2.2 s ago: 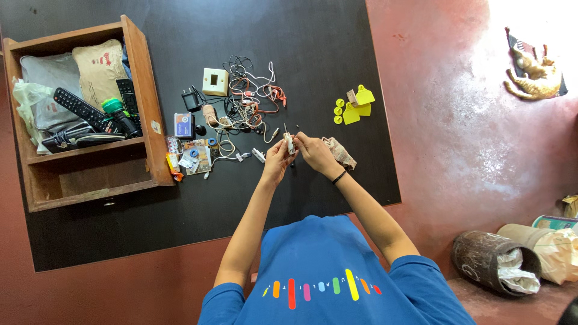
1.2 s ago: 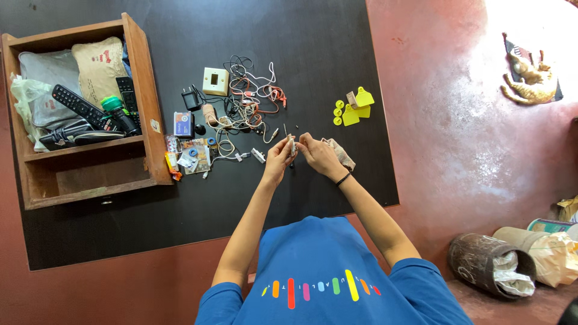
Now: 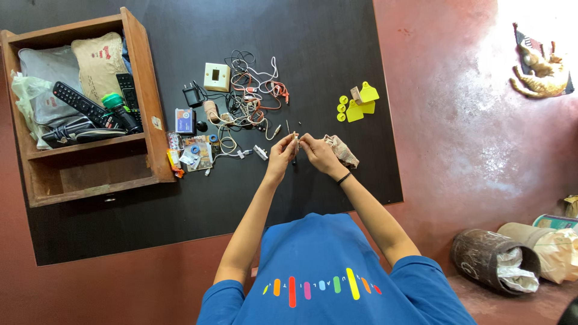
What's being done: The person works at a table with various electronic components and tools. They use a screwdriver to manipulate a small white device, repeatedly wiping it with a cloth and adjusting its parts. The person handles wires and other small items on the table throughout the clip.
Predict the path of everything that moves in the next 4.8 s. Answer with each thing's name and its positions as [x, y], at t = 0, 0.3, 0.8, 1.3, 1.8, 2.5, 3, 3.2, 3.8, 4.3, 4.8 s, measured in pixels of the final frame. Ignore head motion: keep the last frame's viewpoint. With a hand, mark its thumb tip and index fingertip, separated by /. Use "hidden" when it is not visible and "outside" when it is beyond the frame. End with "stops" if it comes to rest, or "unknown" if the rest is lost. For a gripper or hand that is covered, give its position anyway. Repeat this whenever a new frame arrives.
small white electrical switch: [295, 141] [295, 143] [295, 144] [296, 143] [291, 143] [281, 139] [282, 135] [284, 136] [286, 140] stops
tiny screw: [300, 123] [300, 123] [300, 123] [300, 123] [300, 123] [299, 120] [289, 123] [289, 128] [291, 138] hidden hidden
left hand: [295, 140]/[299, 135] [294, 142]/[298, 137] [294, 143]/[298, 138] [294, 142]/[298, 136] [288, 139]/[292, 135] [277, 137]/[281, 135] [279, 131]/[283, 129] [280, 132]/[284, 128] [284, 137]/[288, 133] stops
right hand: [301, 143]/[303, 143] [302, 143]/[304, 145] [302, 145]/[305, 145] [302, 144]/[305, 145] [299, 137]/[300, 144] [299, 127]/[303, 124] [294, 130]/[295, 126] [293, 134]/[295, 131] [295, 141]/[297, 138] stops

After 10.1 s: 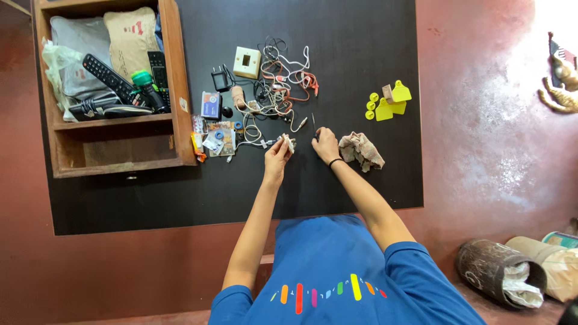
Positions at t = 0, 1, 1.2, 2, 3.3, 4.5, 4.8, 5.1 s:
black-handled screwdriver: [316, 135] [326, 140] [326, 140] [328, 143] [326, 143] [313, 142] [305, 144] [308, 143]
left hand: [286, 142]/[289, 137] [290, 135]/[294, 126] [291, 135]/[296, 127] [295, 137]/[299, 128] [294, 134]/[298, 127] [282, 136]/[284, 133] [285, 142]/[284, 140] [289, 146]/[288, 144]
right hand: [313, 138]/[318, 131] [331, 146]/[326, 138] [330, 145]/[326, 137] [330, 149]/[325, 141] [330, 152]/[328, 140] [315, 147]/[315, 142] [304, 149]/[307, 143] [306, 148]/[310, 143]

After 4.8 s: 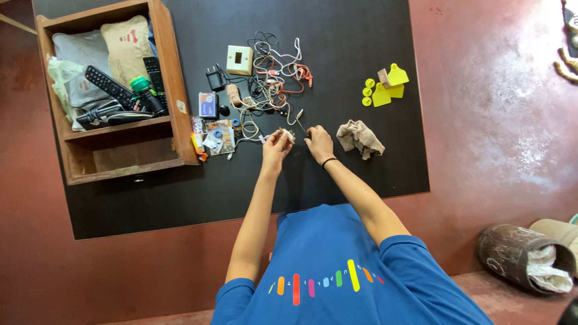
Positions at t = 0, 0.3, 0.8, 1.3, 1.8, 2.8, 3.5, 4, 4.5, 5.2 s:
small white electrical switch: [287, 135] [289, 138] [328, 124] [355, 85] [346, 81] [376, 61] stops
beige cloth: [360, 138] [360, 138] [360, 138] [360, 138] [360, 138] [360, 138] [360, 138] [360, 138] [360, 138] [340, 139]
small black part: [283, 114] [283, 114] [283, 114] [283, 114] [283, 114] [283, 114] [283, 107] [283, 102] [284, 119] [304, 130]
left hand: [285, 134]/[285, 132] [289, 137]/[288, 135] [327, 121]/[324, 121] [330, 111]/[329, 111] [320, 118]/[321, 118] [265, 139]/[268, 137] [269, 135]/[272, 133] [268, 140]/[271, 137] [289, 123]/[295, 121] [307, 131]/[306, 123]
right hand: [305, 139]/[308, 133] [307, 138]/[311, 132] [337, 128]/[339, 123] [358, 90]/[360, 89] [350, 87]/[353, 85] [298, 119]/[299, 116] [288, 112]/[292, 104] [285, 110]/[289, 99] [289, 123]/[290, 118] [345, 131]/[338, 118]

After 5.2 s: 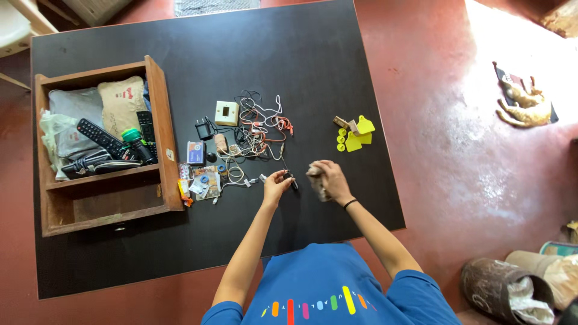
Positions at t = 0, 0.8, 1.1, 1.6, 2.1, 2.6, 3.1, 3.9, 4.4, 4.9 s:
beige cloth: [319, 181] [297, 172] [298, 176] [300, 178] [304, 178] [295, 180] [295, 178] stops
small black part: [286, 175] [282, 168] [279, 167] [283, 167] [287, 167] hidden hidden [289, 164] [291, 165] [288, 160]
left hand: [290, 177]/[288, 171] [287, 169]/[277, 157] [287, 174]/[280, 155] [297, 172]/[284, 154] [297, 173]/[287, 160] [286, 164]/[288, 160] [292, 162]/[293, 158] [289, 161]/[288, 157] [290, 162]/[286, 156] [287, 161]/[283, 155]
right hand: [323, 175]/[316, 164] [299, 159]/[297, 149] [298, 164]/[293, 158] [297, 164]/[294, 161] [304, 158]/[300, 152] [297, 171]/[291, 161] [299, 170]/[296, 157] [299, 160]/[296, 154] [297, 158]/[298, 158] [296, 161]/[293, 158]

